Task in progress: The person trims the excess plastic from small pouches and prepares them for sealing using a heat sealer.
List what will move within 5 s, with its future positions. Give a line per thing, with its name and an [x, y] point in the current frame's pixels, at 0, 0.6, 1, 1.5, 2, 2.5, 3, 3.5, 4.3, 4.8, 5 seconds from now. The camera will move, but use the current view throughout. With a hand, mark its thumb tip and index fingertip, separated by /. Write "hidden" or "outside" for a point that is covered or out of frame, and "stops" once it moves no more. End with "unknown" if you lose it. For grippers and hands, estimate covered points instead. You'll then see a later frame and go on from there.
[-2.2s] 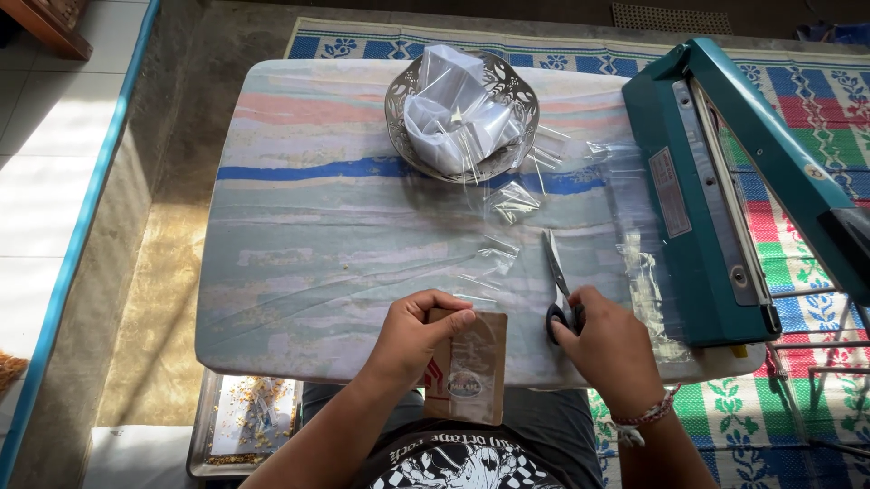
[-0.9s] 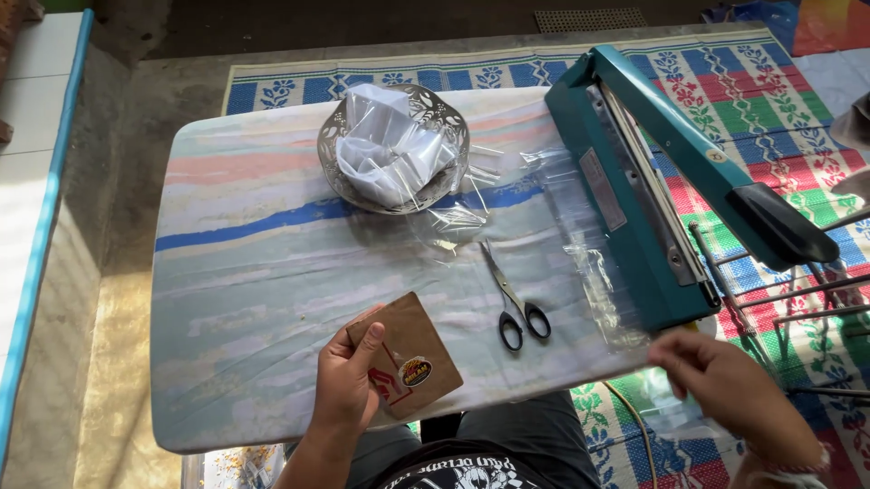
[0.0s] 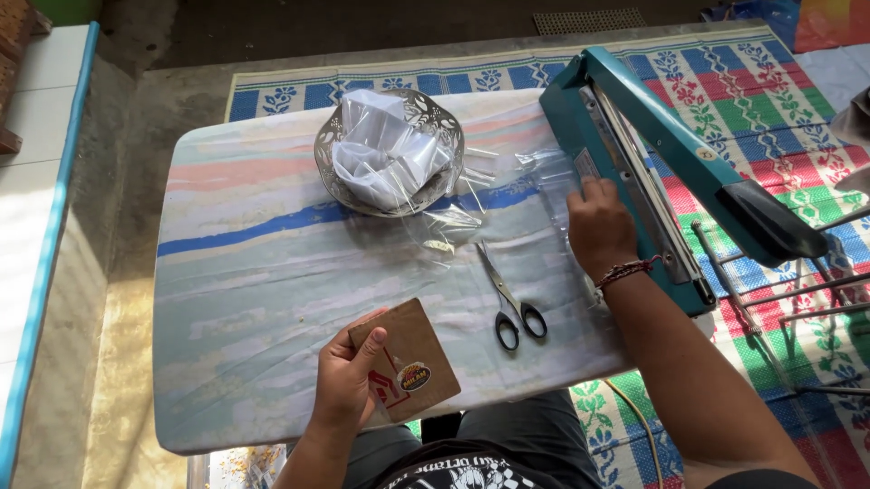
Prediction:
brown cardboard piece with sticker: [406, 360] [408, 362] [408, 364] [431, 383] [479, 281] [447, 353] [449, 386] [478, 380] [483, 379] [483, 380] [476, 384]
long clear plastic tubing: [451, 223] [451, 223] [451, 223] [451, 223] [449, 232] [452, 256] [455, 252] stops
left hand: [379, 332]/[384, 312] [382, 334]/[387, 313] [383, 334]/[389, 315] [423, 359]/[431, 342] [448, 398]/[465, 380] [443, 353]/[443, 344] [442, 348]/[424, 319] [392, 329]/[403, 375] [429, 358]/[437, 418] [433, 351]/[496, 428] [464, 371]/[473, 378]
right hand: [589, 207]/[576, 203] [558, 253]/[570, 231] [551, 244]/[561, 221] [455, 388]/[446, 363] [501, 282]/[497, 256] [464, 339]/[447, 313] [457, 371]/[444, 343] [494, 358]/[479, 343] [501, 356]/[486, 340] [503, 357]/[486, 337] [495, 362]/[480, 344]

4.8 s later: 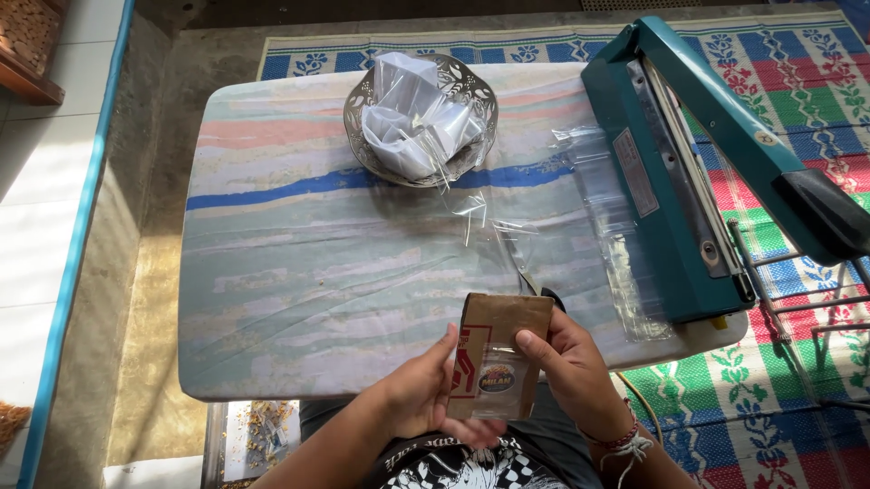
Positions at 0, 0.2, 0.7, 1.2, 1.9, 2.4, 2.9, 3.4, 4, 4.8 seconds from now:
brown cardboard piece with sticker: [499, 356] [492, 359] [485, 371] [479, 379] [480, 385] [483, 395] [479, 404] [482, 408] [469, 391] [457, 379]
long clear plastic tubing: [484, 227] [485, 229] [496, 242] [495, 242] [520, 236] [518, 231] [517, 232] [495, 205] [461, 50] [470, 229]
left hand: [450, 323]/[508, 404] [481, 345]/[489, 353] [437, 297]/[468, 322] [473, 329]/[482, 324] [471, 329]/[484, 336] [477, 335]/[485, 338] [478, 340]/[484, 348] [480, 346]/[485, 349] [460, 335]/[469, 343] [445, 322]/[458, 324]
right hand: [523, 334]/[506, 314] [514, 338]/[499, 319] [500, 349]/[486, 331] [494, 355]/[480, 345] [500, 333]/[492, 341] [502, 331]/[496, 346] [498, 327]/[482, 325] [486, 211]/[464, 211] outside [468, 345]/[473, 344]

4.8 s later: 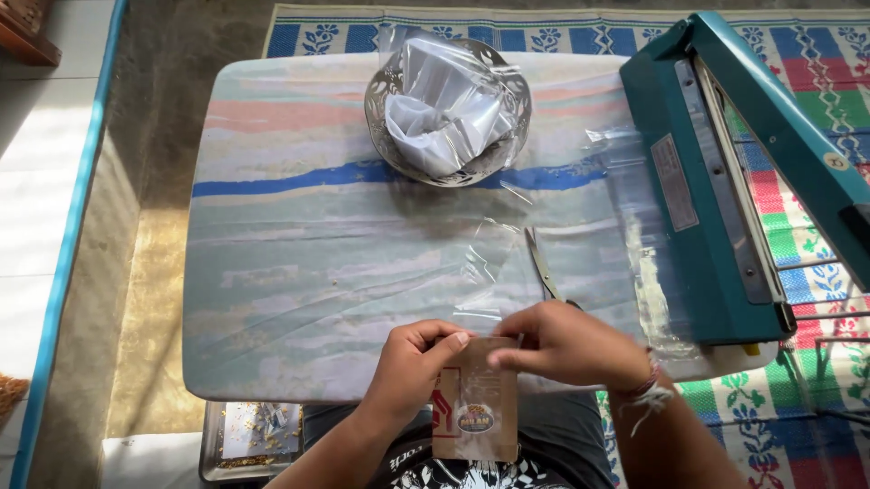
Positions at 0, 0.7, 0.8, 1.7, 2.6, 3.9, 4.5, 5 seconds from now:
black-handled scissors: [546, 278] [546, 278] [546, 278] [548, 292] [586, 314] [554, 376] [554, 379] [548, 386]
brown cardboard piece with sticker: [474, 398] [480, 410] [477, 413] [468, 414] [473, 412] [475, 429] stops
long clear plastic tubing: [495, 238] [499, 251] [498, 252] [494, 260] [496, 266] [499, 266] stops
left hand: [464, 336]/[477, 337] [475, 345]/[487, 339] [482, 354]/[486, 353] [459, 342]/[458, 352] [464, 350]/[475, 340] [481, 364]/[479, 307] [484, 366]/[494, 363] [486, 371]/[496, 370]
right hand: [489, 365]/[492, 361] [496, 344]/[495, 360] [495, 347]/[492, 361] [548, 313]/[555, 307] [582, 351]/[572, 318] [578, 419]/[558, 379] [580, 421]/[556, 384] [573, 425]/[548, 390]

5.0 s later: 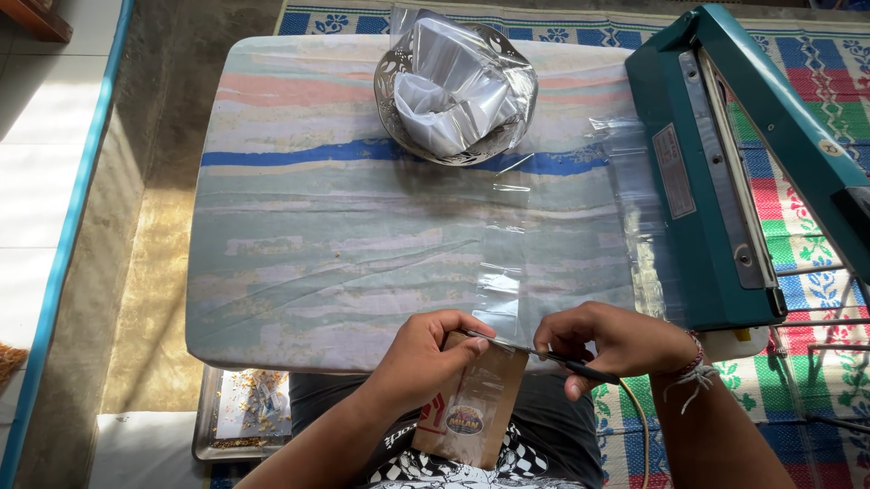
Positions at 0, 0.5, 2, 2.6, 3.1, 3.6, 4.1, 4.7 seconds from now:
black-handled scissors: [544, 356] [536, 359] [537, 330] [579, 265] stops
brown cardboard piece with sticker: [470, 402] [478, 405] [477, 396] [472, 366] [463, 318] [442, 312] [441, 322] [443, 320]
long clear plastic tubing: [506, 234] [509, 234] [521, 201] stops
cut clear plastic sleeve: hidden hidden [479, 390] [480, 369] [528, 360] [700, 376] [620, 202] [633, 198]
left hand: [484, 343]/[494, 342] [495, 352]/[503, 346] [494, 339]/[501, 333] [472, 311]/[472, 305] [431, 278]/[436, 260] [405, 272]/[410, 257] [411, 279]/[421, 265] [411, 277]/[422, 264]
right hand: [567, 394]/[543, 363] [555, 398]/[537, 369] [541, 373]/[531, 342] [515, 320]/[514, 312] [565, 335]/[553, 352] [722, 285]/[695, 288] [634, 181]/[649, 172] [583, 232]/[616, 201]

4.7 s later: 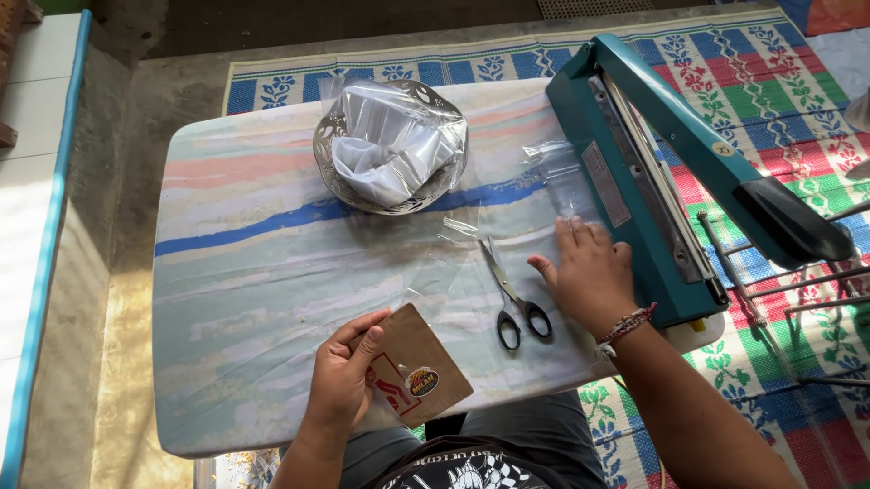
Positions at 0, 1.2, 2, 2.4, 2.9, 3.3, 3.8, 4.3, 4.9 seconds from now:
brown cardboard piece with sticker: [415, 365] [413, 369] [476, 361] [453, 323] [452, 382] [448, 396] [480, 381] [468, 393] [467, 397]
long clear plastic tubing: [455, 234] [455, 234] [455, 234] [452, 261] [443, 267] [438, 269] [436, 269] [438, 275] [422, 279]
cut clear plastic sleeve: [574, 215] [582, 261] hidden hidden hidden hidden hidden hidden hidden
left hand: [376, 330]/[386, 313] [379, 333]/[387, 316] [403, 382]/[425, 363] [455, 411]/[462, 409] [432, 354]/[430, 340] [437, 360]/[425, 321] [419, 380]/[455, 459] [465, 404]/[470, 396] [402, 341]/[453, 350]
right hand: [532, 256]/[559, 220] [517, 195]/[537, 153] [496, 349]/[484, 335] [473, 317]/[463, 294] [467, 366]/[451, 344] [458, 383]/[444, 348] [491, 357]/[478, 337] [482, 372]/[465, 345] [476, 372]/[462, 351]

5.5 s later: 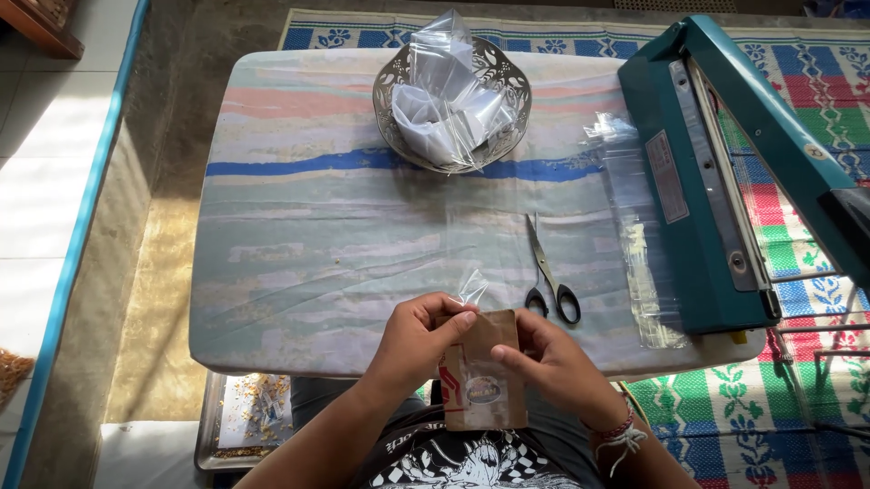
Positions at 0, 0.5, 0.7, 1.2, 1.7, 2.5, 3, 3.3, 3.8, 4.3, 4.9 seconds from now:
black-handled scissors: [546, 276] [546, 276] [546, 276] [546, 276] [546, 276] [546, 276] [546, 276] [546, 276] [546, 276] [547, 274] [560, 290]
brown cardboard piece with sticker: [483, 369] [480, 377] [481, 377] [479, 383] [476, 379] [473, 384] [471, 385] [468, 382] [469, 385] [467, 389] [449, 377]
left hand: [472, 316]/[476, 315] [477, 324]/[482, 330] [477, 323]/[486, 327] [478, 322]/[485, 323] [476, 316]/[480, 329] [474, 316]/[479, 331] [483, 325]/[485, 326] [474, 317]/[481, 323] [482, 327]/[484, 329] [475, 328]/[479, 329] [453, 316]/[458, 318]
right hand: [495, 352]/[484, 329] [494, 324]/[487, 328] [496, 320]/[500, 334] [499, 315]/[505, 334] [498, 315]/[504, 337] [495, 319]/[499, 335] [495, 322]/[497, 338] [493, 322]/[495, 338] [494, 326]/[495, 343] [544, 298]/[555, 296] [573, 326]/[563, 296]

